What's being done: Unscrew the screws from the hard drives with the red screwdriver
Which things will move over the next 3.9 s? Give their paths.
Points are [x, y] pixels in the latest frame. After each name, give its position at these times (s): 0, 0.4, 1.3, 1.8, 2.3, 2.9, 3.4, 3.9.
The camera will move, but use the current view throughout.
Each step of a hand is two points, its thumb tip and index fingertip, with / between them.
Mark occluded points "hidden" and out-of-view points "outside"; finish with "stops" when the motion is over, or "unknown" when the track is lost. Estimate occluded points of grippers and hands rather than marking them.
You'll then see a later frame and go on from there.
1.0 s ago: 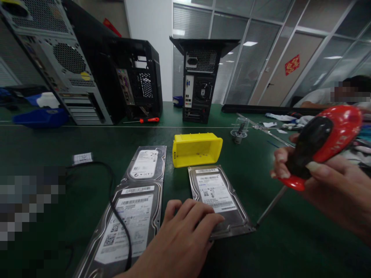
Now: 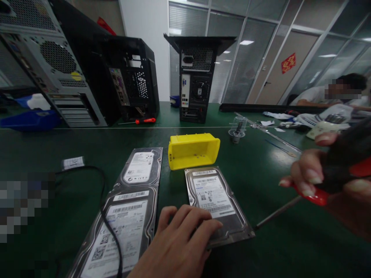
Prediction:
large red and black screwdriver: [325, 179] [325, 180] [325, 183] hidden hidden [325, 183] [322, 186] [325, 186]
right hand: [347, 189]/[320, 145] [337, 183]/[314, 144] [337, 185]/[314, 144] unknown

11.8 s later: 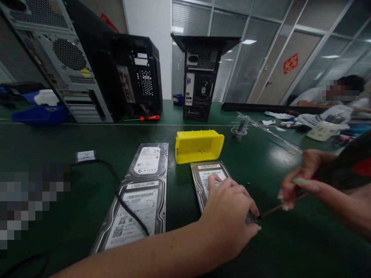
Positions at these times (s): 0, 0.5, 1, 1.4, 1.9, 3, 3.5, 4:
large red and black screwdriver: [325, 179] [303, 163] [312, 161] [308, 165] [310, 168] [316, 174] [317, 174] hidden
left hand: [265, 231]/[260, 220] [263, 229]/[258, 219] [266, 231]/[261, 223] [265, 230]/[260, 223] [265, 229]/[259, 221] [265, 229]/[260, 222] [265, 229]/[259, 223] [282, 230]/[265, 218]
right hand: [299, 184]/[303, 184] [318, 157]/[290, 170] [314, 159]/[295, 167] [311, 162]/[291, 169] [317, 169]/[293, 171] [310, 179]/[297, 173] [308, 181]/[298, 176] unknown

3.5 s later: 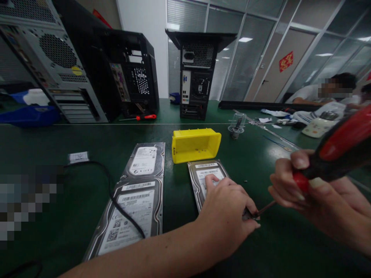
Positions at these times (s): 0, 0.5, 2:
left hand: [261, 227]/[256, 221] [279, 227]/[262, 215] [269, 217]/[268, 217]

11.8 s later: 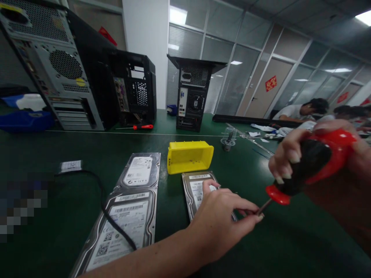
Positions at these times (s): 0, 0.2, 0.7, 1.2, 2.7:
large red and black screwdriver: [289, 185] [289, 184] [303, 163] [294, 178] [247, 173]
left hand: [263, 220]/[264, 222] [261, 221]/[265, 221] [269, 236]/[260, 193] [232, 187]/[235, 182] [219, 175]/[222, 171]
right hand: [349, 144]/[323, 134] [338, 148]/[320, 135] [360, 112]/[338, 107] [277, 148]/[268, 150] [243, 198]/[238, 189]

